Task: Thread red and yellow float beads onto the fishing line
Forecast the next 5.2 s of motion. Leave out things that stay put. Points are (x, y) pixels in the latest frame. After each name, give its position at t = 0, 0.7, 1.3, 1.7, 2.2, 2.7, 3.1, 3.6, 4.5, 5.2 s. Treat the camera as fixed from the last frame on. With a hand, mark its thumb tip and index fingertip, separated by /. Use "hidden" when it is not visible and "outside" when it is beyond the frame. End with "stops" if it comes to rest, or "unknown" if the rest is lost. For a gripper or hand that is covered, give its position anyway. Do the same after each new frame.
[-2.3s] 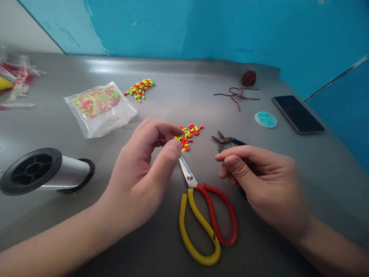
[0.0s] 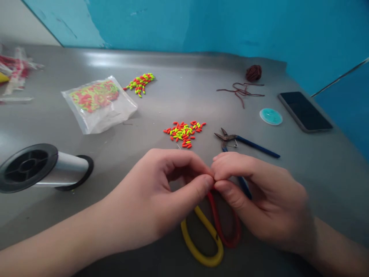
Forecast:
fishing line strung with red and yellow beads: (213, 179) (216, 177) (210, 183) (209, 188) (215, 189) (211, 188) (196, 185) stops
left hand: (214, 181)/(214, 192) (205, 179)/(216, 183) (207, 177)/(217, 176) (201, 180)/(221, 184) (207, 184)/(221, 188) (216, 179)/(224, 186) (218, 183)/(226, 187) (215, 184)/(222, 189) (227, 186)/(226, 190) (222, 188)/(223, 189)
right hand: (217, 183)/(215, 186) (220, 173)/(219, 175) (216, 177)/(216, 188) (215, 188)/(215, 196) (215, 192)/(223, 196) (214, 191)/(220, 191) (217, 196)/(222, 195) (215, 200)/(219, 197) (215, 199)/(219, 197) (215, 200)/(222, 200)

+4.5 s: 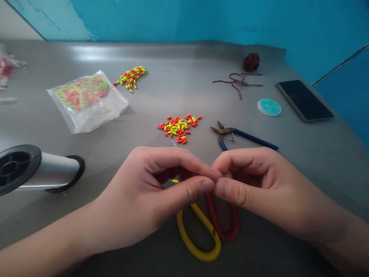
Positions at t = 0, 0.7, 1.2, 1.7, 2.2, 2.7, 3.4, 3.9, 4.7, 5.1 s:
fishing line strung with red and yellow beads: (183, 182) (184, 181) (183, 180) (183, 180) (183, 181) (206, 185) (209, 192) (207, 187) stops
left hand: (218, 182)/(217, 186) (213, 184)/(214, 185) (211, 182)/(214, 190) (214, 184)/(214, 188) (212, 183)/(214, 191) (210, 168)/(202, 175) (216, 180)/(210, 177) (213, 183)/(208, 176) (208, 174)/(210, 181) (211, 175)/(210, 179)
right hand: (205, 196)/(210, 194) (205, 198)/(213, 197) (206, 202)/(215, 201) (205, 200)/(213, 200) (204, 202)/(215, 202) (207, 171)/(209, 183) (201, 183)/(212, 186) (199, 183)/(210, 180) (204, 184)/(214, 179) (203, 183)/(212, 182)

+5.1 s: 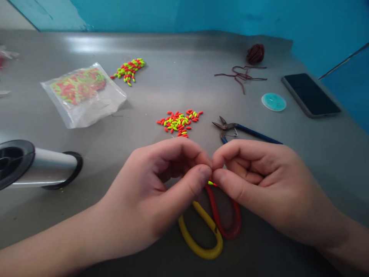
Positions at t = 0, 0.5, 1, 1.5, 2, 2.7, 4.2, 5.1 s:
fishing line strung with red and yellow beads: (212, 183) (211, 185) (210, 185) (217, 173) (213, 173) (212, 172) (212, 170) (206, 169)
left hand: (214, 173)/(213, 178) (214, 175)/(210, 174) (213, 177)/(207, 174) (222, 170)/(208, 180) (214, 164)/(207, 180) (219, 177)/(208, 180) (221, 174)/(208, 182) (200, 178)/(200, 163)
right hand: (205, 181)/(215, 180) (207, 168)/(209, 172) (207, 170)/(213, 177) (215, 177)/(212, 182) (215, 172)/(210, 176) (212, 179)/(213, 187) (213, 175)/(216, 182) (213, 169)/(219, 183)

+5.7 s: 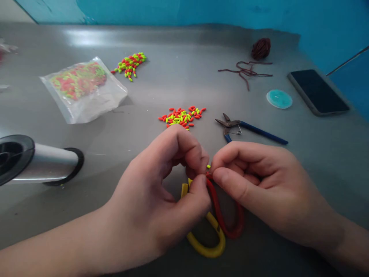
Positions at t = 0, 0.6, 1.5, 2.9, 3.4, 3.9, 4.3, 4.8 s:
fishing line strung with red and yellow beads: (209, 166) (210, 169) (211, 170) (219, 167) (225, 165) (221, 165) (226, 184) (201, 165)
left hand: (201, 174)/(197, 176) (202, 178)/(177, 168) (198, 173)/(204, 178) unknown
right hand: (212, 171)/(216, 185) (213, 166)/(220, 185) (212, 164)/(217, 182) (218, 154)/(225, 167) (225, 150)/(232, 163) (263, 118)/(268, 129) (280, 114)/(296, 136) (275, 106)/(290, 114)

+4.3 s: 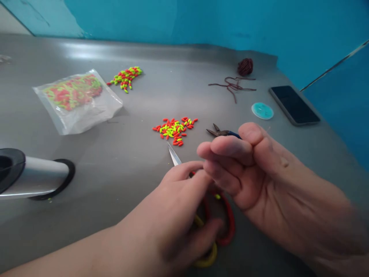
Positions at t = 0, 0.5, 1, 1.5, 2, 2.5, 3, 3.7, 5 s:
fishing line strung with red and yellow beads: (212, 193) (191, 176) (192, 170) (200, 174) (182, 157) (183, 149) (187, 149) (202, 176) (199, 159)
left hand: (211, 217)/(225, 211) (191, 181)/(207, 163) (185, 179)/(197, 175) (188, 179)/(201, 177) (168, 152)/(174, 150) (154, 134)/(153, 128) (165, 132)/(163, 132) (179, 181)/(191, 194) (170, 151)/(186, 151)
right hand: (250, 134)/(261, 153) (250, 125)/(260, 133) (222, 149)/(217, 145) (197, 175)/(197, 183) (210, 171)/(211, 181) (217, 170)/(213, 177) (218, 168)/(213, 164) (205, 174)/(201, 178) (227, 168)/(215, 177)

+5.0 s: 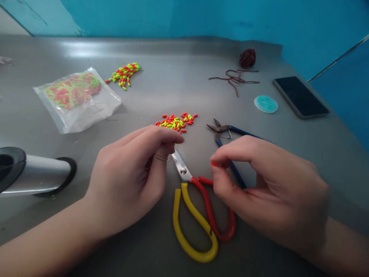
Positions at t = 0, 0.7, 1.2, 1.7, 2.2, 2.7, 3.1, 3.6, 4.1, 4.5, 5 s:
fishing line strung with red and yellow beads: (195, 154) (192, 149) (193, 150) (195, 150) (191, 172) (191, 167) (189, 161) (183, 181) (183, 179) (185, 169) (191, 158)
left hand: (166, 147)/(181, 146) (156, 129)/(162, 133) (161, 128)/(163, 133) (169, 135)/(173, 136) (204, 180)/(205, 184) (201, 169)/(201, 178) (201, 166)/(195, 176) (188, 206)/(204, 146) (191, 207)/(213, 153) (199, 169)/(202, 181) (180, 147)/(178, 160)
right hand: (224, 163)/(211, 173) (226, 161)/(213, 168) (223, 162)/(215, 166) (222, 159)/(212, 163) (209, 172)/(197, 176) (210, 168)/(202, 175) (219, 156)/(211, 161) (200, 178)/(194, 154) (197, 179)/(193, 189) (204, 170)/(198, 179) (206, 165)/(204, 170)

